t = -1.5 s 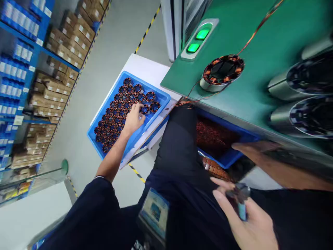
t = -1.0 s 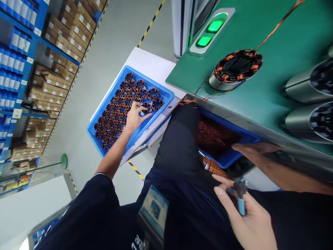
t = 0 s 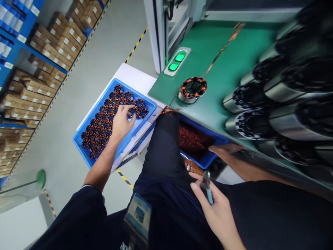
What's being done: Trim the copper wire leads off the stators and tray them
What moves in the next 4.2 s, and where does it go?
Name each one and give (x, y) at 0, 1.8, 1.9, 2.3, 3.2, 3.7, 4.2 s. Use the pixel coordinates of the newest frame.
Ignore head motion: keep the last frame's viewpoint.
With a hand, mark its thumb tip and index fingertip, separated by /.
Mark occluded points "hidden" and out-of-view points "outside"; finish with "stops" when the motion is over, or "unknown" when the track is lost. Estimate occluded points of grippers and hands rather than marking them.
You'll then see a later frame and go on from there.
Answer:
side cutters with light blue handles: (208, 186) (255, 224) (253, 221) (255, 223) (209, 156) (252, 213) (304, 236)
copper-wound stator: (192, 90) hidden (230, 175) (233, 181) (192, 148) (223, 190) (224, 187)
copper-wound stator: (132, 112) (142, 114) stops
right hand: (191, 182)/(190, 176) (245, 223)/(235, 202) (243, 220)/(231, 197) (247, 220)/(238, 212) (201, 148)/(200, 158) (224, 207)/(232, 209) (246, 208)/(238, 195)

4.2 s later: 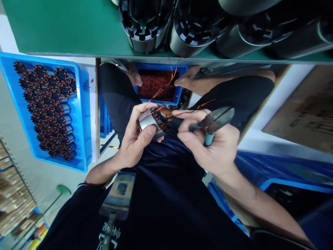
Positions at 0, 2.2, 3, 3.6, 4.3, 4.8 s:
side cutters with light blue handles: (211, 125) (181, 132) (182, 117) (184, 132) (181, 132) (168, 115)
copper-wound stator: (151, 123) hidden (157, 116) (162, 122) (162, 128) (152, 116)
right hand: (170, 131)/(166, 122) (175, 131)/(163, 119) (181, 122)/(169, 105) (180, 132)/(168, 104) (179, 134)/(161, 108) (165, 119)/(154, 106)

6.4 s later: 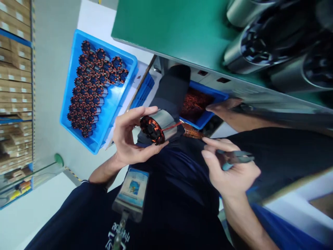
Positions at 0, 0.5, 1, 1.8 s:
side cutters with light blue handles: (232, 158) (208, 149) (195, 143) (195, 137)
copper-wound stator: (158, 127) (104, 108) (117, 99) (117, 94)
left hand: (166, 144)/(145, 112) (114, 115)/(98, 100) (120, 105)/(117, 93) (121, 98)/(122, 96)
right hand: (198, 147)/(198, 140) (186, 143)/(184, 139) (179, 140)/(178, 134) (179, 135)/(180, 129)

